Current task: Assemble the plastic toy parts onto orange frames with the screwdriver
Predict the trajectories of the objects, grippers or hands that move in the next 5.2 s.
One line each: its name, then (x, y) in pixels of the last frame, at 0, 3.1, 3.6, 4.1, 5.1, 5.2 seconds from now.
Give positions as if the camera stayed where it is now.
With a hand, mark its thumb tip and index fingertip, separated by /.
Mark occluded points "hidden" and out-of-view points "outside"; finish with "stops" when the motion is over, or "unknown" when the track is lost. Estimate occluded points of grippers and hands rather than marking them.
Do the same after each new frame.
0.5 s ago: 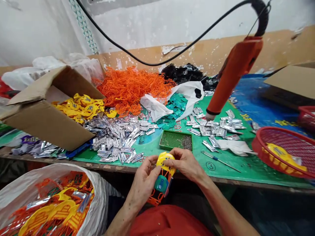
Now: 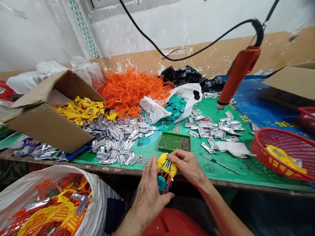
yellow and orange toy car body: (164, 174) (68, 193) (67, 181) hidden hidden hidden
orange plastic frame: hidden hidden hidden (143, 104) (144, 161) (143, 161)
left hand: (166, 192)/(154, 157) (72, 189)/(75, 185) (77, 179)/(77, 174) (138, 154)/(142, 147) (138, 148)/(144, 149) (138, 148)/(143, 148)
right hand: (167, 156)/(168, 163) (108, 143)/(103, 144) (132, 115)/(133, 111) (144, 103)/(144, 106) (162, 132)/(162, 130) (162, 132)/(162, 130)

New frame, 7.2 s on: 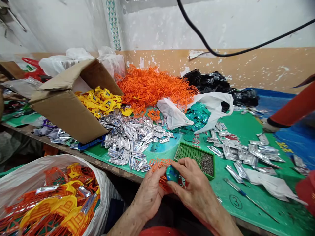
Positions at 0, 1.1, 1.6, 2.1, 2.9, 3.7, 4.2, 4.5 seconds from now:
orange plastic frame: (165, 174) (168, 181) (174, 185) (180, 184) (179, 183) (178, 178) stops
teal plastic piece: (172, 174) (169, 177) (175, 181) (181, 181) (180, 179) (179, 175) stops
orange electric screwdriver: (294, 110) (294, 110) (288, 87) (227, 123) (224, 127) (252, 128) (243, 152) (240, 151)
left hand: (168, 166)/(172, 162) (173, 177)/(169, 167) (179, 183)/(176, 173) (184, 182)/(184, 167) (183, 180)/(184, 166) (184, 177)/(183, 168) (184, 180)/(183, 171) (184, 180)/(185, 171)
right hand: (171, 179)/(167, 163) (227, 170)/(225, 150) (246, 109)/(257, 98) (196, 134)/(199, 131) (196, 135)/(198, 135) (213, 139)/(224, 122) (213, 155)/(227, 125) (210, 157)/(224, 126)

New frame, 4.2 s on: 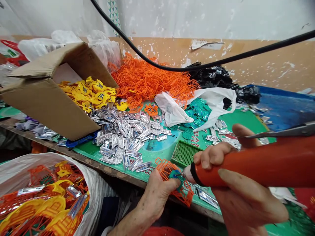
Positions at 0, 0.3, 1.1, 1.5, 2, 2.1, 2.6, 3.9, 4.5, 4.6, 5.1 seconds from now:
orange plastic frame: (175, 182) (175, 182) (175, 184) (175, 181) (174, 179) stops
orange electric screwdriver: (263, 164) (258, 162) (286, 160) outside (237, 125) (237, 125) (233, 126) (305, 150) (288, 151) (289, 152) (302, 157)
left hand: (181, 183)/(181, 173) (181, 183)/(183, 173) (186, 188)/(182, 179) (185, 184)/(182, 172) (182, 176)/(179, 166) (182, 177)/(179, 167) (181, 176)/(178, 165) (179, 173)/(174, 161) (178, 172)/(175, 161) (178, 172)/(176, 162) (180, 175)/(176, 164)
right hand: (221, 164)/(240, 127) (218, 166)/(235, 128) (200, 172)/(216, 138) (222, 151)/(241, 120) (198, 134)/(201, 135) (197, 134)/(200, 135) (196, 135)/(198, 135) (227, 160)/(252, 131) (214, 162)/(235, 124) (216, 163)/(235, 124) (220, 166)/(242, 127)

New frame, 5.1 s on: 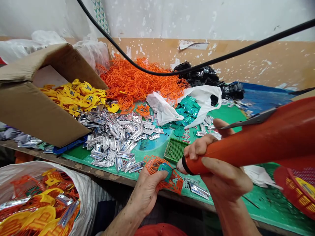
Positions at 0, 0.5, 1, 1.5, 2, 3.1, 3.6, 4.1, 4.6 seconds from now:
orange electric screwdriver: (258, 142) (261, 145) (284, 152) (221, 118) (213, 118) (207, 119) (238, 113) (247, 143) (246, 147)
left hand: (170, 171)/(167, 161) (170, 171)/(168, 161) (171, 173)/(166, 164) (170, 170)/(167, 161) (171, 169)/(169, 160) (167, 166)/(164, 161) stops
right hand: (201, 158)/(217, 121) (200, 158)/(215, 126) (200, 164)/(212, 131) (187, 130)/(191, 125) (183, 129)/(185, 128) (179, 130)/(181, 131) (192, 130)/(198, 121) (207, 156)/(218, 120) (203, 162)/(215, 128)

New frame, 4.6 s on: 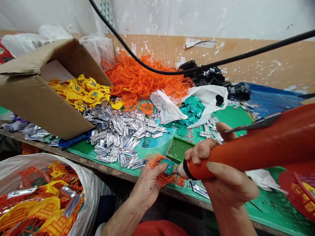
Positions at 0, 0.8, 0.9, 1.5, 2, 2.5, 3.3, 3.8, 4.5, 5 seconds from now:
orange plastic frame: (166, 170) (166, 172) (165, 173) (167, 174) (162, 176) (164, 194) (166, 197) (170, 174) (170, 172) (178, 175)
teal plastic piece: (167, 167) (169, 169) (168, 169) (170, 171) (165, 173) (171, 191) (170, 182) (170, 176) (171, 171) (171, 173)
orange electric screwdriver: (258, 147) (280, 156) hidden outside outside stops
silver plastic strip: (200, 190) (200, 190) (200, 190) (200, 190) (200, 190) (197, 189) (178, 188) (194, 186) (187, 176) (186, 175)
left hand: (169, 162)/(165, 159) (171, 164)/(168, 159) (172, 165)/(169, 159) (173, 172)/(171, 161) (167, 173)/(166, 160) (172, 184)/(167, 168) (179, 182)/(179, 177) (165, 167)/(166, 161) (165, 163)/(168, 160) (170, 164)/(171, 157)
right hand: (210, 161)/(224, 128) (193, 170)/(207, 137) (191, 171)/(204, 139) (223, 145)/(229, 141) (216, 188)/(214, 181) (204, 190)/(204, 190) (177, 195)/(179, 180) (192, 189)/(188, 170) (187, 173)/(191, 168) (185, 170)/(179, 170)

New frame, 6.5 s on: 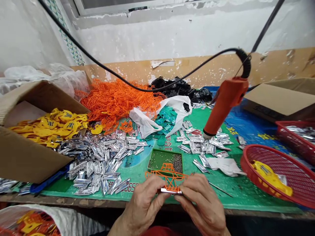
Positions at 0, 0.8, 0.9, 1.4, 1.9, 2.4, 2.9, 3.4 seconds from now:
orange plastic frame: (168, 178) (166, 188) (166, 189) (165, 188) (170, 189) (167, 188) (168, 185) (158, 197)
silver plastic strip: (170, 191) (166, 209) (167, 210) (166, 209) (167, 205) (165, 204) (162, 206) (159, 208)
left hand: (168, 192)/(173, 189) (164, 209)/(167, 206) (164, 210)/(166, 206) (160, 205)/(166, 204) (156, 204)/(164, 202) (154, 202)/(164, 199) (155, 198)/(166, 194) (156, 209)/(156, 216)
right hand: (179, 194)/(177, 193) (178, 207)/(178, 207) (177, 208)/(177, 208) (177, 207)/(172, 202) (181, 206)/(173, 204) (178, 204)/(171, 203) (177, 201)/(171, 200) (164, 208)/(166, 213)

